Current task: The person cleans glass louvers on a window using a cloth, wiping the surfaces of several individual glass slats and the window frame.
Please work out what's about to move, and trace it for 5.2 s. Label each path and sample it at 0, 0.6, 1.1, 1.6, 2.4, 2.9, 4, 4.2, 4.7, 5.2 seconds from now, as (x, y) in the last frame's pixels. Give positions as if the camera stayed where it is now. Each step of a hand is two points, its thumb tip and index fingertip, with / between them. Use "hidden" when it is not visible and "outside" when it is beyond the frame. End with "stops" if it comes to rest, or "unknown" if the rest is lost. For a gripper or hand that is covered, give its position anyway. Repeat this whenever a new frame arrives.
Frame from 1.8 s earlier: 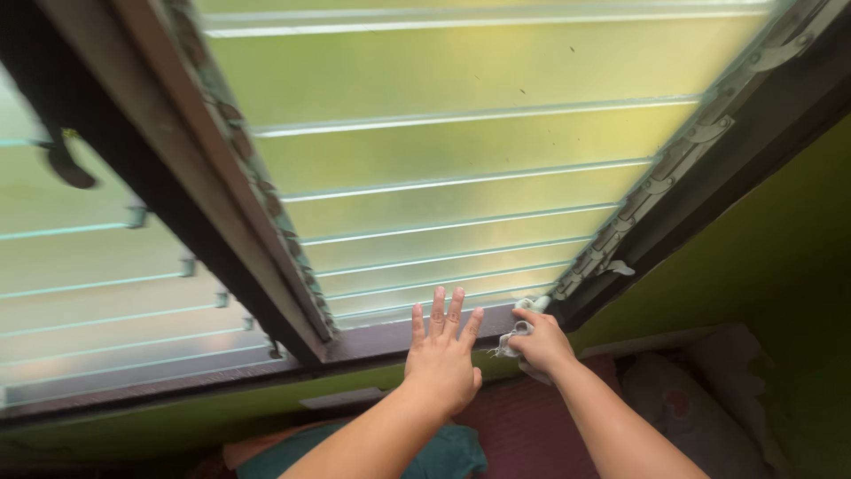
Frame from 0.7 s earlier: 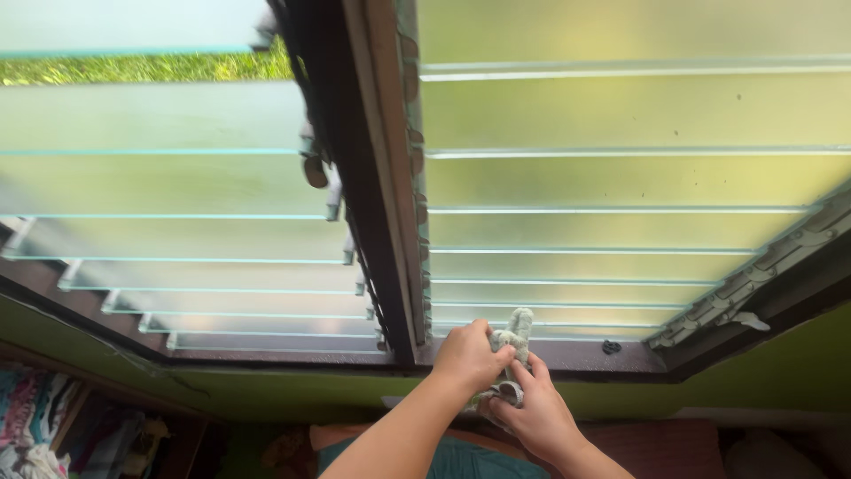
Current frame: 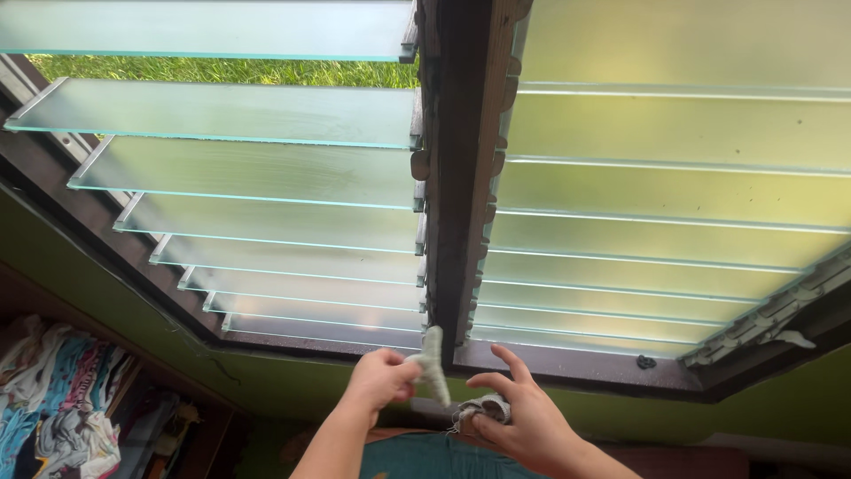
grey cleaning cloth: (481, 411) (516, 429) (561, 446) (597, 435) (649, 378) (615, 381) (584, 369) (569, 371) (569, 374) (669, 357)
pale green hair claw clip: (431, 365) (370, 344) (389, 323) (388, 337) stops
small black hair clip: (646, 362) (646, 362) (646, 362) (646, 362) (689, 345) (615, 334) (449, 363) (424, 351) (422, 325) hidden
left hand: (416, 368)/(410, 368) (361, 360)/(367, 365) (375, 334)/(379, 345) (387, 341)/(387, 351) (608, 374)/(606, 365) (589, 344)/(590, 345) (439, 367)/(431, 364) (413, 349)/(406, 353) (416, 333)/(409, 329) (421, 359)/(420, 360)
right hand: (478, 425)/(470, 385) (510, 436)/(509, 401) (554, 450)/(558, 421) (591, 441)/(607, 388) (650, 380)/(666, 351) (611, 389)/(605, 344) (581, 381)/(563, 341) (566, 381)/(550, 343) (562, 385)/(553, 345) (664, 361)/(680, 320)

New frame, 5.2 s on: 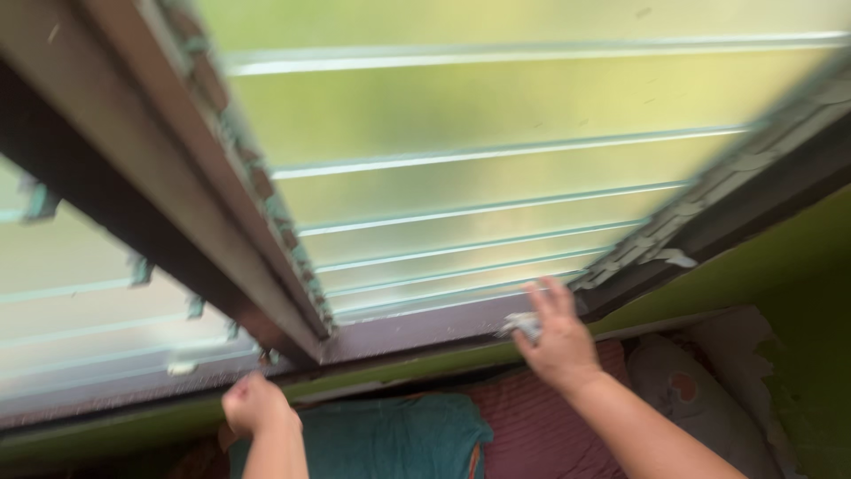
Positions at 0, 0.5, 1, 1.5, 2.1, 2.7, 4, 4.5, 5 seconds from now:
grey cleaning cloth: (523, 325) (629, 307) hidden hidden (835, 275) hidden (538, 358) (507, 393) (560, 344)
frosted glass louver set: (479, 245) (494, 218) (504, 221) (581, 265) (581, 265) (735, 279) (514, 253) (514, 253) (490, 212)
metal louver lever: (675, 258) (669, 266) hidden hidden hidden hidden hidden (664, 276) (664, 276)
left hand: (257, 375)/(256, 377) (555, 306)/(556, 301) outside outside outside outside (531, 329)/(514, 318) (511, 387)/(463, 329) (359, 336)/(372, 294)
right hand: (518, 330)/(530, 283) (619, 310)/(668, 270) (561, 330)/(591, 297) (581, 384)/(584, 338) (789, 269)/outside outside (582, 304)/(529, 300) (527, 368)/(492, 371) (567, 336)/(561, 323)

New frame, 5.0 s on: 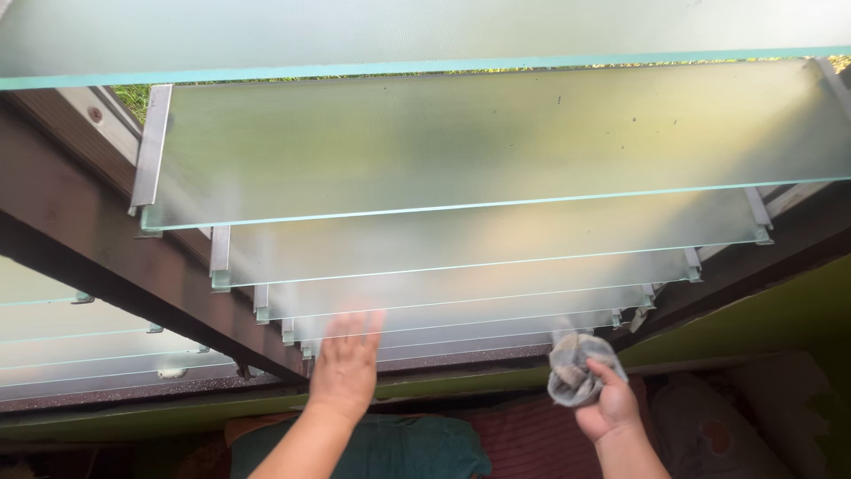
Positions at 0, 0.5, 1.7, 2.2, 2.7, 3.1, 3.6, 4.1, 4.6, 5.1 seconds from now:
grey cleaning cloth: (580, 369) (594, 366) (383, 319) (399, 320) (576, 305) (604, 330) (544, 329) (487, 328) (430, 326) (591, 327)
frosted glass louver set: (485, 239) (482, 220) (508, 194) stops
left hand: (360, 348)/(375, 308) (354, 322)/(359, 311) (333, 338)/(343, 294) (332, 336)/(341, 295) (340, 348)/(349, 291) (340, 344)/(346, 293) (328, 341)/(335, 290) (317, 344)/(333, 303) (318, 347)/(336, 311) (323, 352)/(339, 309)
right hand: (587, 361)/(583, 346) (606, 358)/(601, 340) (419, 301)/(395, 282) (429, 294)/(413, 282) (602, 285)/(592, 272) (616, 322)/(607, 314) (535, 276)/(544, 264) (330, 343)/(333, 303) (413, 334)/(408, 328) (583, 318)/(584, 317)

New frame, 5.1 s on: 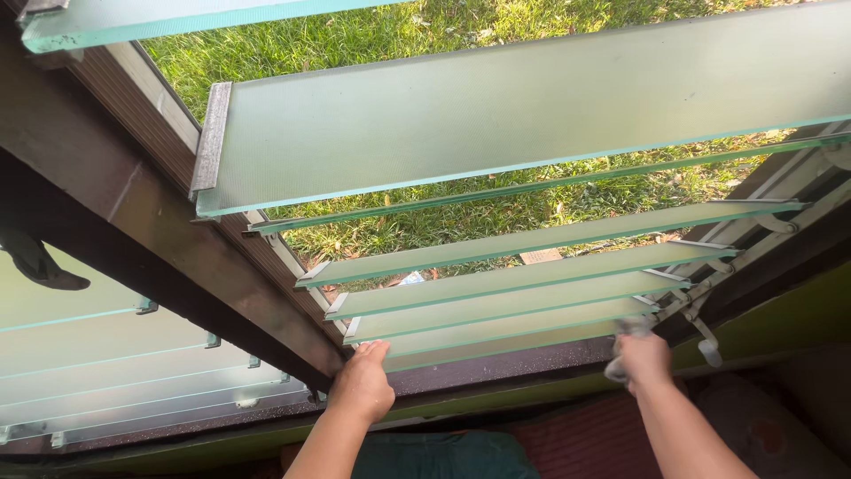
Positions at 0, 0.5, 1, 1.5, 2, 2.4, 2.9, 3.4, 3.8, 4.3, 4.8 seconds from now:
grey cleaning cloth: (628, 346) (611, 314) (457, 342) (472, 345) (485, 348) (625, 342) (669, 320) (574, 337) (499, 349) (407, 365) (555, 344)
left hand: (374, 384)/(384, 342) (378, 388)/(380, 343) (375, 383)/(383, 338) (383, 379)/(387, 336) (377, 393)/(387, 342) (386, 393)/(391, 350) (385, 391)/(390, 348) (385, 390)/(388, 350) (377, 391)/(372, 349) (379, 395)/(376, 354) (399, 399)/(389, 358)
right hand: (619, 337)/(619, 336) (644, 292)/(632, 274) (487, 322)/(472, 307) (403, 331)/(379, 326) (502, 326)/(490, 325) (643, 322)/(637, 318) (634, 318)/(656, 307) (552, 301)/(556, 289) (380, 342)/(396, 328) (424, 373)/(405, 357) (571, 351)/(569, 344)

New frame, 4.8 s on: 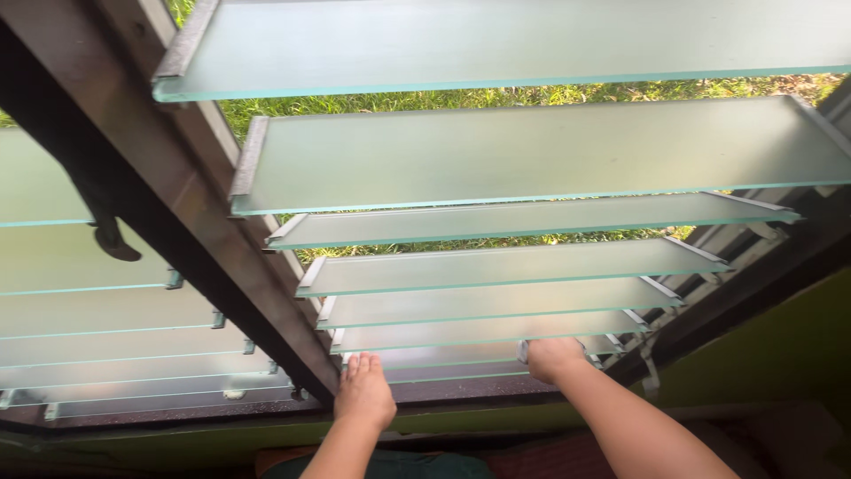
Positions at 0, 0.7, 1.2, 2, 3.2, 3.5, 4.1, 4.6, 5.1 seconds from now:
grey cleaning cloth: (527, 351) (586, 348) (615, 331) (376, 344) (598, 349) (628, 361) (506, 349) (402, 338) hidden
left hand: (377, 389)/(371, 351) (380, 396)/(374, 355) (377, 397)/(374, 353) (374, 401)/(378, 361) (384, 401)/(378, 365) (386, 400)/(376, 363) (371, 372)/(379, 353) (383, 358)/(376, 350) (382, 361)/(383, 358)
right hand: (540, 358)/(539, 352) (598, 350)/(591, 347) (645, 311)/(632, 303) (411, 318)/(393, 317) (626, 326)/(610, 323) (637, 344)/(630, 337) (505, 300)/(516, 282) (344, 332)/(349, 325) (495, 323)/(499, 323)

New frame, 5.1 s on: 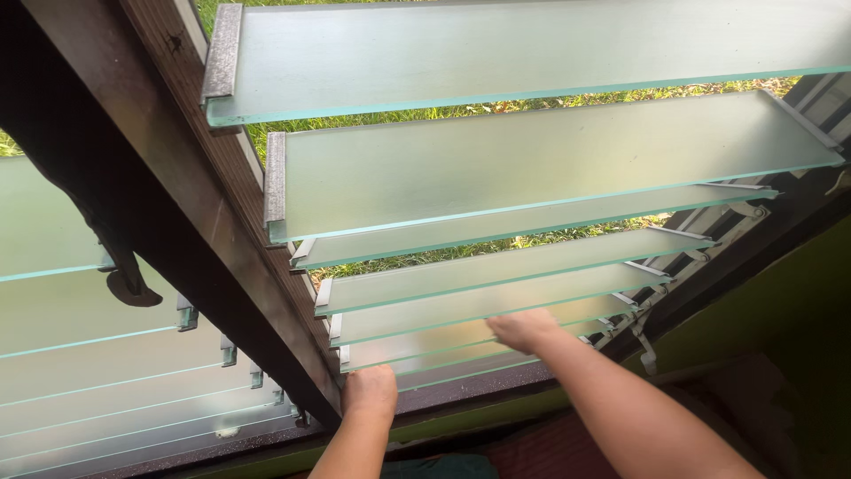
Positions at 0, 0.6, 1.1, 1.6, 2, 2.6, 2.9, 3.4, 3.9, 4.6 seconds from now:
grey cleaning cloth: hidden hidden (429, 348) (362, 399) (589, 325) (522, 317) (359, 352) (442, 329) (609, 302) (635, 281)
left hand: (381, 380)/(380, 376) (383, 423)/(373, 379) (388, 468)/(362, 422) (329, 432)/(327, 377) (356, 410)/(349, 367) (364, 432)/(347, 370) (365, 420)/(349, 367) (353, 412)/(357, 365) (357, 420)/(350, 373) (366, 412)/(354, 372)
right hand: (495, 327)/(498, 325) (554, 299)/(556, 296) (438, 371)/(417, 337) (377, 394)/(354, 380) (618, 304)/(592, 294) (553, 289)/(524, 290) (390, 312)/(358, 312) (475, 293)/(442, 291) (635, 274)/(614, 263) (633, 287)/(632, 271)

